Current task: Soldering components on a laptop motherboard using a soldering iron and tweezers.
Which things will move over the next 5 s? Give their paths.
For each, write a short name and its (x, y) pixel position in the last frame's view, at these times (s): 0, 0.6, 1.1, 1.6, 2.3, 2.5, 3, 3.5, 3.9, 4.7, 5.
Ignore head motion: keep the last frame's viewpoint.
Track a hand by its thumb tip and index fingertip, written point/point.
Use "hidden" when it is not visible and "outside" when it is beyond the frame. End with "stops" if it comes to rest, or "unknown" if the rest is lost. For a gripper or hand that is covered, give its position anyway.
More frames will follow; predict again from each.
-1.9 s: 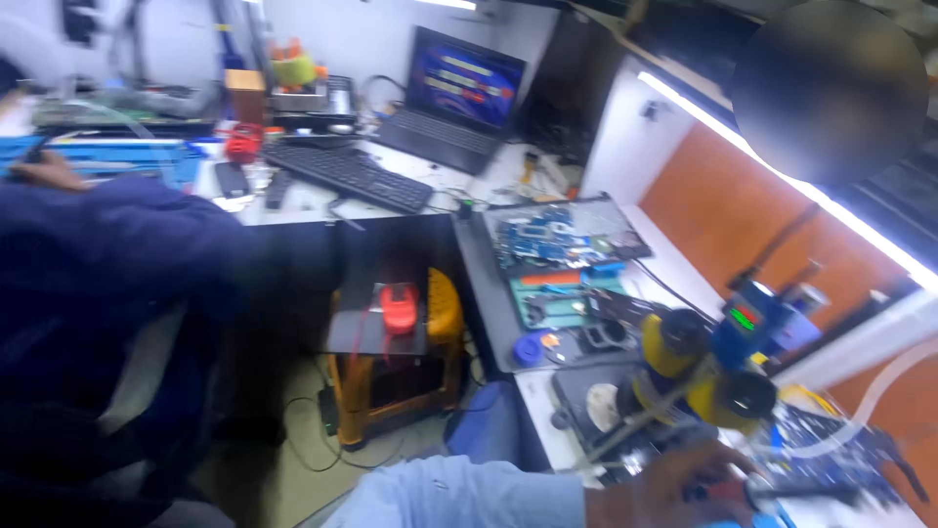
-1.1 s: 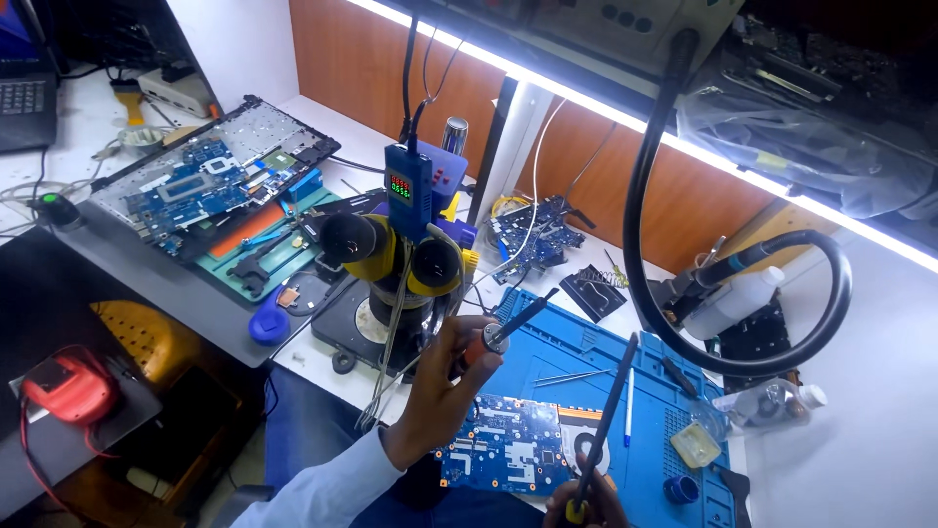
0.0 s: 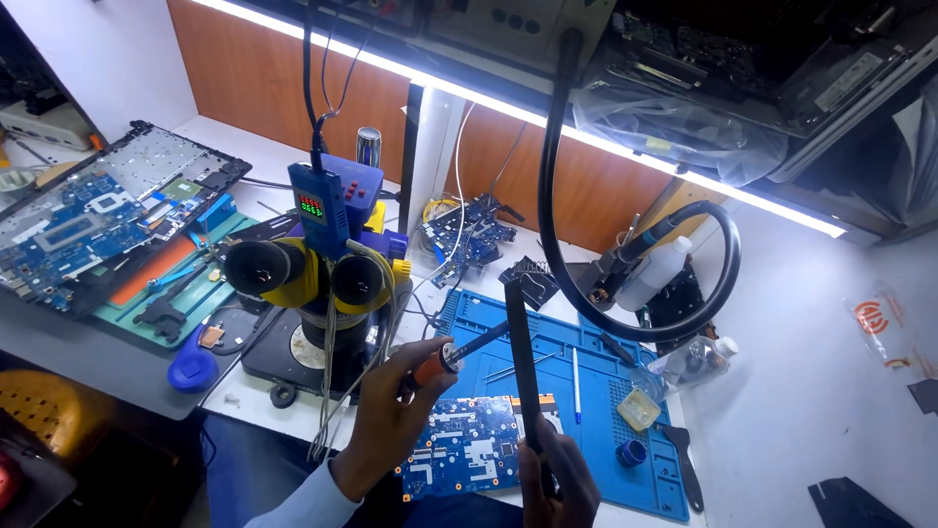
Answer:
orange-handled soldering iron: (444, 359) (447, 378) (456, 386) (456, 388) (459, 414) (462, 414) (465, 424) (465, 423) (468, 430) (466, 422) (464, 424)
flat metal file with black and yellow handle: (528, 396) (554, 392) (579, 379) (578, 407) (587, 382) (586, 435) (593, 428) (600, 418) (588, 395) (608, 442) (589, 464)
left hand: (450, 377)/(445, 342) (448, 395)/(448, 362) (457, 402)/(458, 366) (451, 403)/(459, 373) (468, 433)/(468, 388) (471, 434)/(470, 388) (478, 445)/(476, 398) (476, 445)/(476, 399) (480, 453)/(477, 406) (474, 450)/(469, 404) (465, 429)/(459, 416)
right hand: (527, 448)/(540, 414) (557, 448)/(572, 417) (575, 437)/(592, 401) (575, 471)/(595, 434) (580, 453)/(597, 419) (583, 488)/(602, 460) (581, 486)/(602, 456) (580, 478)/(597, 451) (576, 463)/(596, 430) (594, 493)/(618, 467) (582, 523)/(600, 491)

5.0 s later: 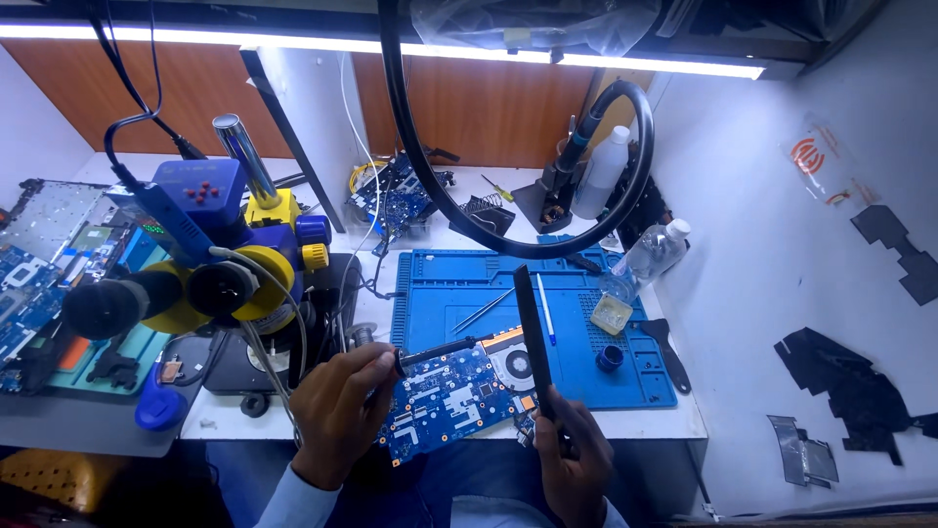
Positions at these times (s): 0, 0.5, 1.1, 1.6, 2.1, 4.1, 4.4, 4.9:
orange-handled soldering iron: (397, 362) (395, 361) (410, 374) (412, 376) (415, 379) (396, 392) stops
flat metal file with black and yellow handle: (539, 367) (516, 378) (539, 360) (529, 346) (535, 347) hidden (654, 335) (677, 338)
left hand: (402, 367)/(389, 356) (392, 361)/(386, 365) (411, 386)/(405, 378) (407, 382)/(406, 374) (412, 383)/(409, 377) (395, 393)/(385, 391) (409, 389)/(396, 383) (404, 387)/(381, 379)
right hand: (542, 420)/(552, 387) (526, 425)/(532, 397) (542, 415)/(550, 383) (532, 404)/(538, 370) (539, 402)/(546, 371) (622, 359)/(631, 334) (677, 360)/(686, 330) (684, 358)/(698, 326)

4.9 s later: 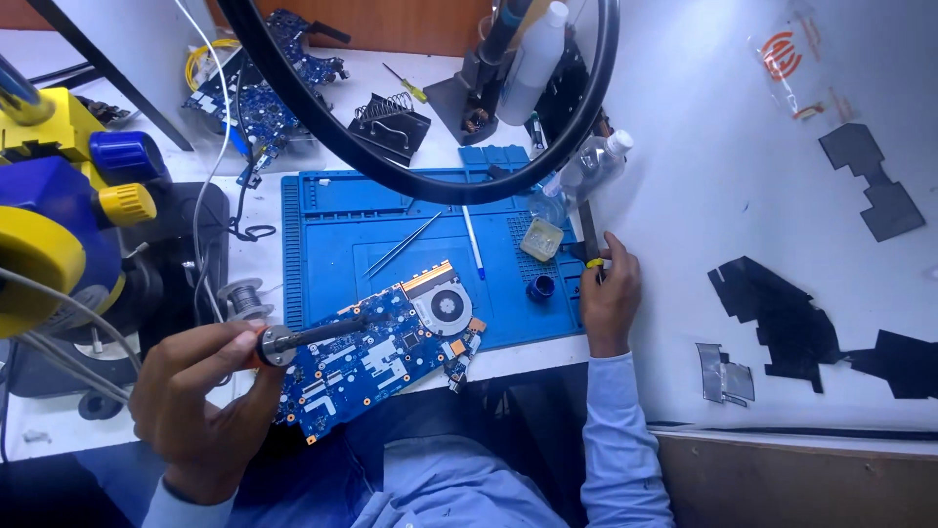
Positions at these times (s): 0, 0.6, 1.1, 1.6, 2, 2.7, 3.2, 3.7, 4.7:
orange-handled soldering iron: (270, 348) (261, 348) (262, 342) (267, 346) (242, 340) (181, 377) (223, 395) (326, 386) (386, 270)
flat metal file with black and yellow handle: (592, 246) (582, 244) (589, 249) (586, 252) (584, 252) (560, 268) stops
left hand: (288, 336)/(250, 335) (281, 336)/(234, 336) (284, 334)/(241, 335) (290, 338)/(248, 336) (272, 334)/(225, 321) (215, 377)/(118, 371) (260, 396)/(179, 396) (322, 394)/(277, 374) (222, 310)/(212, 299)
right hand: (596, 265)/(611, 233) (589, 264)/(598, 235) (601, 270)/(606, 243) (598, 270)/(601, 243) (581, 280)/(596, 249) outside (348, 494)/(354, 509) (358, 358)/(331, 357) (399, 273)/(386, 264)

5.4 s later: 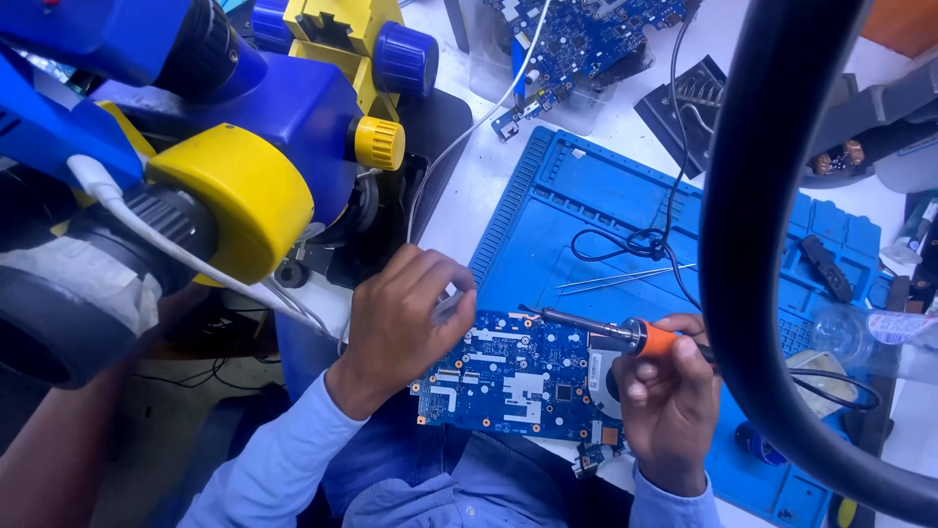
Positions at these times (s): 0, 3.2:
orange-handled soldering iron: (654, 342) (574, 294)
left hand: (467, 293)/(459, 286) (517, 377)/(509, 366)
right hand: (684, 344)/(668, 328) (535, 334)/(525, 333)

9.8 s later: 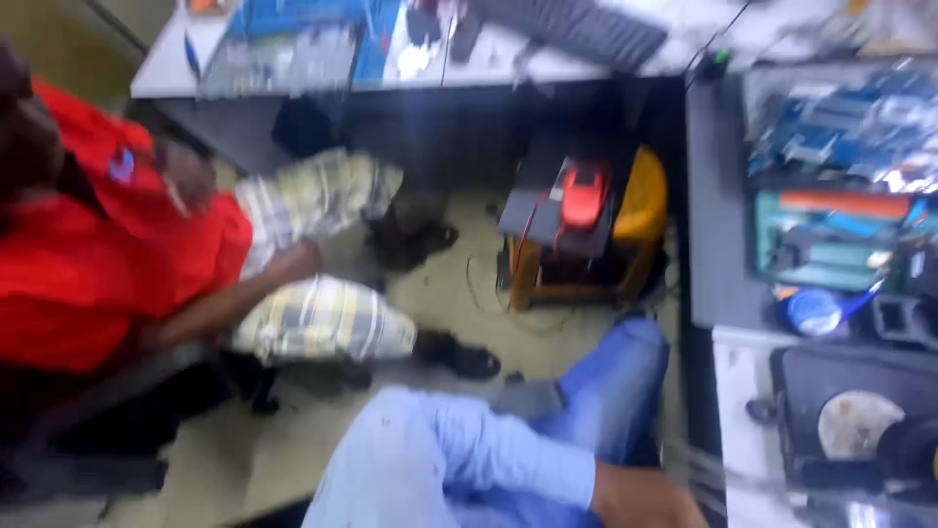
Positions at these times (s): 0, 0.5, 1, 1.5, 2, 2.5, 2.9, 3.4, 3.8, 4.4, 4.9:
left hand: outside/(720, 524) outside outside outside outside outside outside stops

